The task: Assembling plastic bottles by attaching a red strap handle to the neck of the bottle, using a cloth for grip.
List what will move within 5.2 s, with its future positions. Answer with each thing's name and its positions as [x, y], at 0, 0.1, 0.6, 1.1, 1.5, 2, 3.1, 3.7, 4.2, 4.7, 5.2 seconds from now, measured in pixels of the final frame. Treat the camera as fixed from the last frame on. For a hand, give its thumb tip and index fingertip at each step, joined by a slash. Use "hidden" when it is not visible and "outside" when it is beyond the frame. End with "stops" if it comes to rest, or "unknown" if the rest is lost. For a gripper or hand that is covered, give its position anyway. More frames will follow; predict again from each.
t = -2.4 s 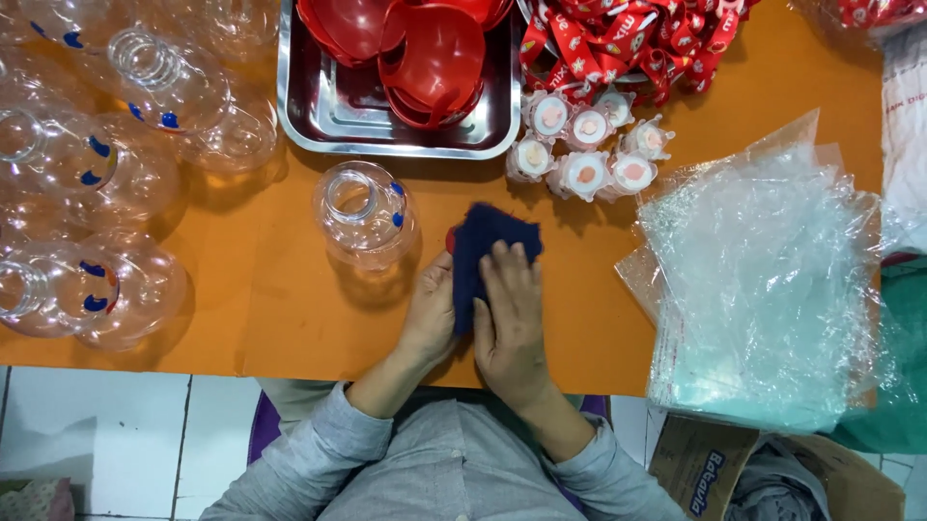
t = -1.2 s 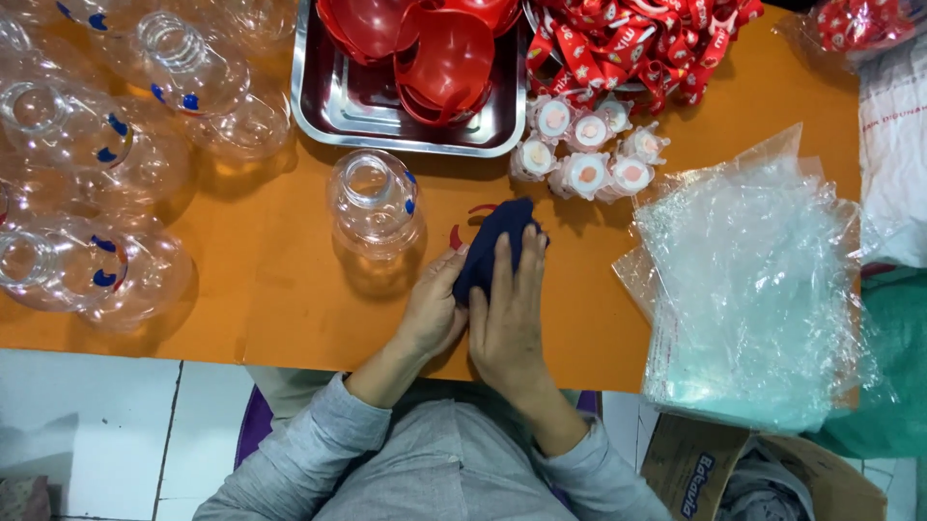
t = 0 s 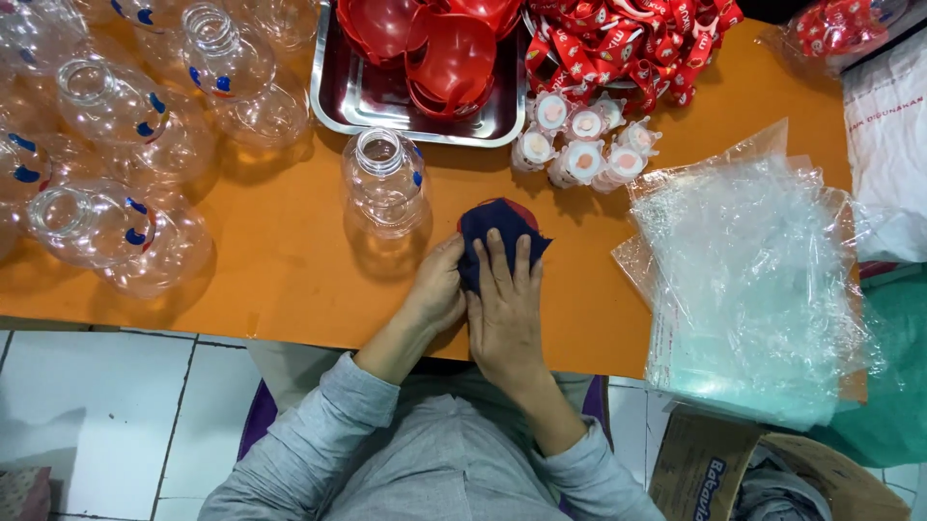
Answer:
dark blue cloth: [498, 239] [501, 240] [498, 218] [501, 204] [491, 229] [503, 219] [506, 210] [513, 239] [533, 218] [523, 239] [512, 249]
red plastic cape-shaped handle: [495, 224] [496, 224] [467, 230] [481, 246] [505, 213] [476, 235] hidden [484, 222] [518, 249] [514, 233] [511, 219]
left hand: [474, 221]/[487, 234] [477, 220]/[488, 236] [457, 218]/[466, 233] [446, 220]/[461, 244] [442, 212]/[478, 217] [490, 231]/[492, 223] [508, 275]/[520, 282] [483, 249]/[497, 253] [516, 277]/[534, 284] [506, 276]/[538, 259] [478, 240]/[500, 222]
right hand: [471, 288]/[475, 242] [475, 289]/[479, 243] [481, 269]/[477, 220] [504, 242]/[500, 200] [481, 280]/[467, 238] [503, 269]/[500, 223] [513, 248]/[498, 209] [503, 295]/[512, 244] [542, 259]/[536, 214] [521, 277]/[525, 227] [484, 304]/[515, 250]

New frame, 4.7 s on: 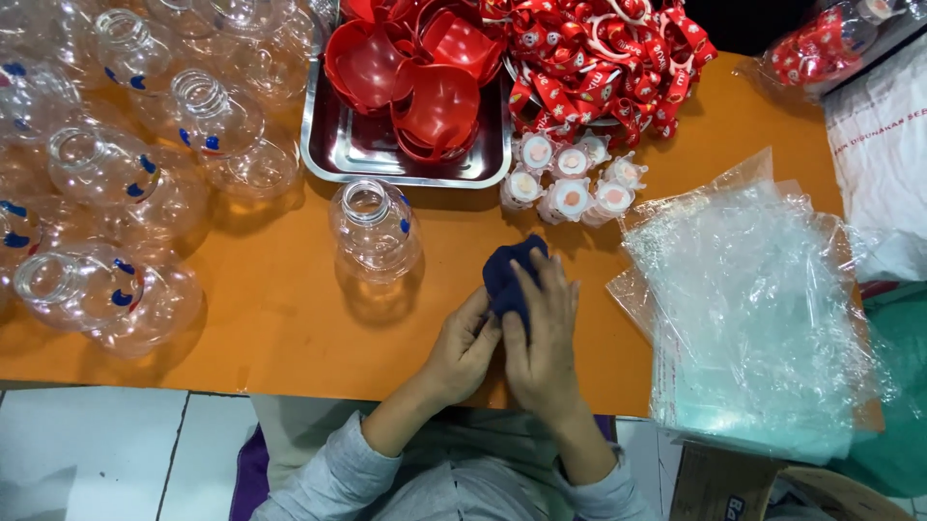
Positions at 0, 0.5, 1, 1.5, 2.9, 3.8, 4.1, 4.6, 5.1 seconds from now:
dark blue cloth: [511, 275] [501, 285] [526, 297] [492, 298] [562, 296] [497, 300] [485, 298] [497, 297] [502, 268]
red plastic cape-shaped handle: [503, 268] [500, 254] [487, 295] [506, 265] [463, 308] stops
left hand: [496, 312]/[527, 295] [469, 276]/[490, 257] [467, 280]/[470, 277] [472, 272]/[483, 277] [452, 270]/[479, 275] [458, 260]/[498, 262] [456, 263]/[488, 277] [448, 249]/[490, 263] [450, 255]/[480, 265]
right hand: [511, 313]/[513, 263] [475, 341]/[505, 285] [541, 305]/[527, 295] [479, 335]/[497, 282] [599, 304]/[590, 286] [470, 326]/[452, 314] [471, 291]/[469, 281] [476, 319]/[463, 309] [485, 273]/[476, 268]

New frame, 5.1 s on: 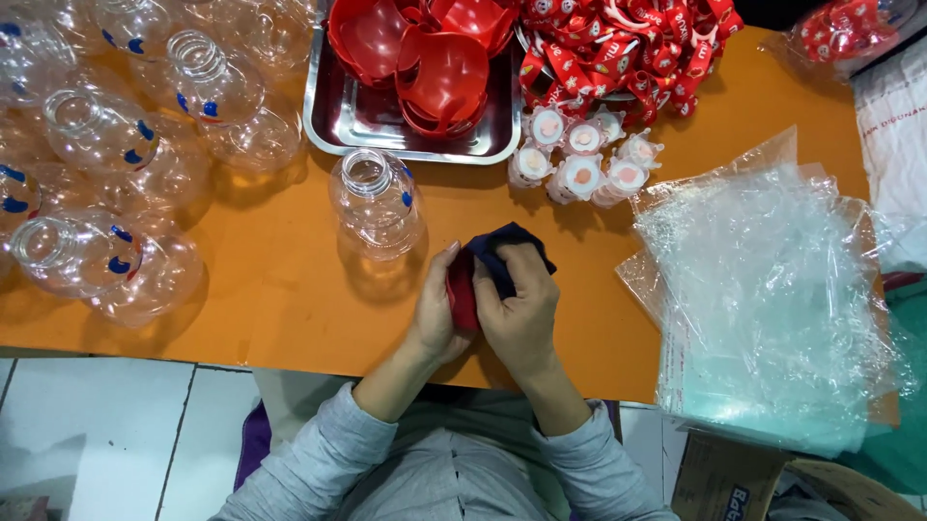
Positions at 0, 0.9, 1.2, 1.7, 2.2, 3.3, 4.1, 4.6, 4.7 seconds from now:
dark blue cloth: [505, 252] [502, 270] [502, 278] [502, 281] [577, 274] [542, 247] [553, 260] [504, 299] [500, 306]
red plastic cape-shaped handle: [462, 289] [470, 287] [473, 290] [480, 282] [502, 271] [509, 276] [517, 302] [497, 341] [498, 348]
left hand: [454, 239]/[484, 249] [448, 244]/[482, 246] [464, 249]/[494, 252] [465, 261]/[492, 255] [500, 275]/[503, 281] [486, 317]/[505, 268] [510, 380]/[524, 290] [534, 388]/[500, 362] [529, 381]/[499, 364]
right hand: [488, 257]/[479, 252] [494, 275]/[479, 275] [485, 300]/[485, 303] [473, 307]/[478, 296] [530, 280]/[547, 262] [543, 276]/[541, 228] [569, 297]/[549, 252] [526, 309]/[494, 278] [526, 311]/[491, 287]

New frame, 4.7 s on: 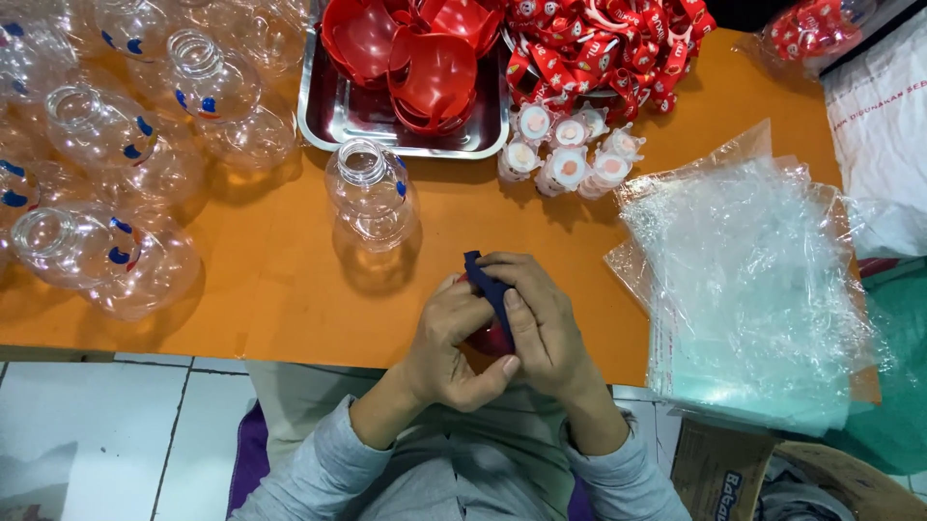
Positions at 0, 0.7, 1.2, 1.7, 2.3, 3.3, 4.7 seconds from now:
dark blue cloth: [491, 289] [545, 277] [540, 263] [500, 239] [499, 267] [530, 270] [482, 299]
red plastic cape-shaped handle: [490, 330] [531, 314] [488, 275] [479, 265] [469, 254] [494, 262] [469, 271]
left hand: [521, 360]/[491, 347] [540, 335]/[548, 303] [497, 299]/[499, 304] [484, 314]/[498, 325] [467, 286]/[484, 284] [485, 273]/[504, 249] [443, 256]/[489, 243]
right hand: [515, 293]/[482, 272] [581, 265]/[556, 258] [516, 300]/[520, 258] [492, 273]/[470, 243] [467, 334]/[486, 275] [487, 344]/[524, 259] [463, 302]/[466, 298]

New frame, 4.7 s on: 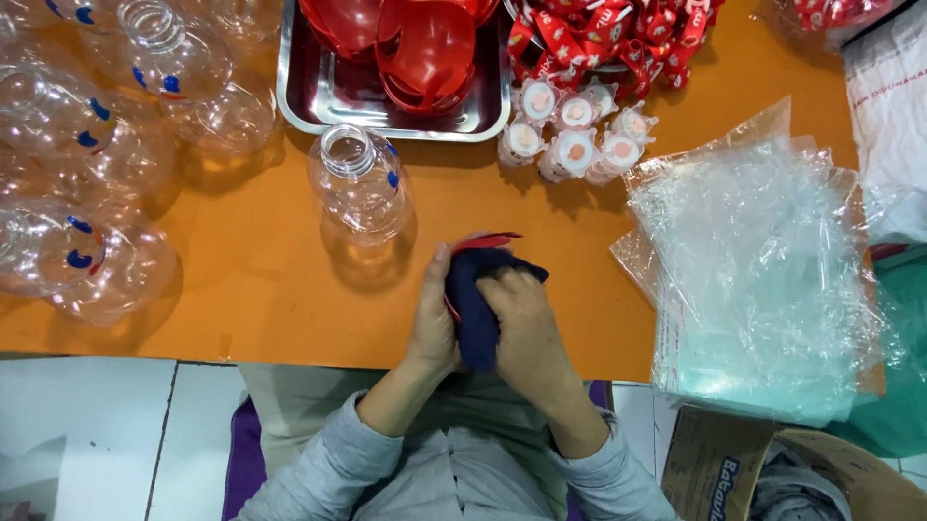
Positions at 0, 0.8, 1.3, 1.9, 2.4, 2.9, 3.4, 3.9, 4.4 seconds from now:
dark blue cloth: [482, 297] [499, 298] [519, 281] [507, 293] [514, 307] [610, 253] [504, 248] [493, 270] [502, 277]
red plastic cape-shaped handle: [468, 263] [480, 260] [480, 293] [492, 340] [496, 324] [500, 308] [462, 234] [464, 243] [470, 244]
left hand: [441, 249]/[489, 234] [449, 263]/[477, 229] [490, 310]/[481, 270] [458, 297]/[487, 284] [474, 329]/[493, 274] [472, 271]/[486, 273] [457, 253]/[477, 253] [441, 256]/[468, 252] [443, 246]/[473, 242]
right hand: [463, 301]/[465, 294] [491, 296]/[467, 270] [539, 292]/[514, 284] [542, 261]/[499, 265] [502, 294]/[513, 297] [633, 233]/[623, 229] [480, 302]/[491, 245] [441, 355]/[460, 271] [437, 367]/[459, 288]

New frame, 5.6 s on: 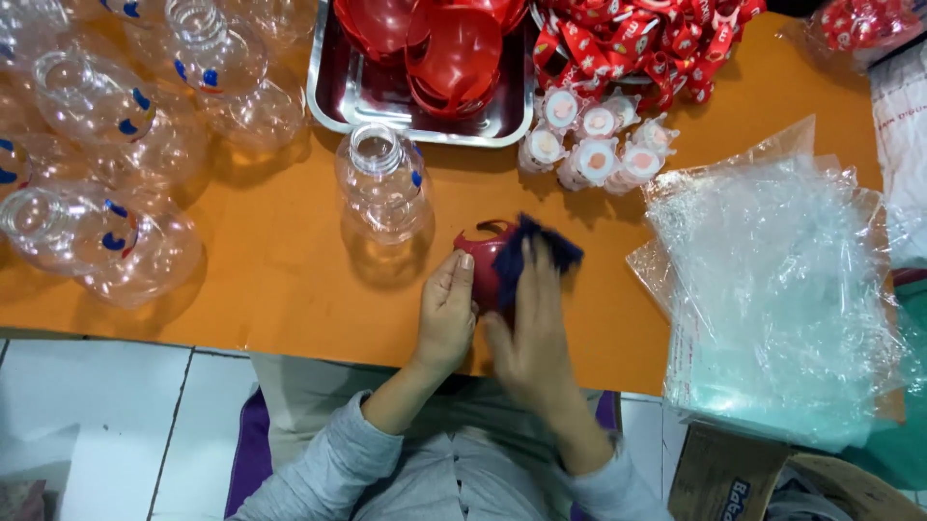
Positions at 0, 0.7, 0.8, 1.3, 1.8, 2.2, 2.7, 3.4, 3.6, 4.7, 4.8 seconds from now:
dark blue cloth: [533, 255] [546, 273] [537, 300] [553, 261] [537, 220] [517, 278] [553, 250] [531, 304] [532, 320] [504, 250] [509, 239]
red plastic cape-shaped handle: [484, 262] [497, 260] [505, 260] [491, 257] [487, 273] [511, 249] [516, 235] [528, 243] [527, 249] [501, 236] [491, 261]
left hand: [465, 263]/[491, 268] [470, 257]/[500, 261] [477, 259]/[502, 258] [472, 255]/[496, 250] [477, 259]/[495, 258] [485, 243]/[505, 246] [481, 223]/[497, 222] [490, 201]/[508, 200] [469, 205]/[516, 205] [483, 207]/[521, 227] [478, 212]/[514, 223]
right hand: [488, 314]/[522, 245] [490, 323]/[532, 262] [465, 368]/[507, 306] [479, 321]/[528, 249] [511, 261]/[504, 219] [442, 361]/[466, 288] [512, 304]/[516, 255] [562, 291]/[547, 261] [551, 291]/[529, 271] [496, 271]/[493, 237] [513, 246]/[515, 222]

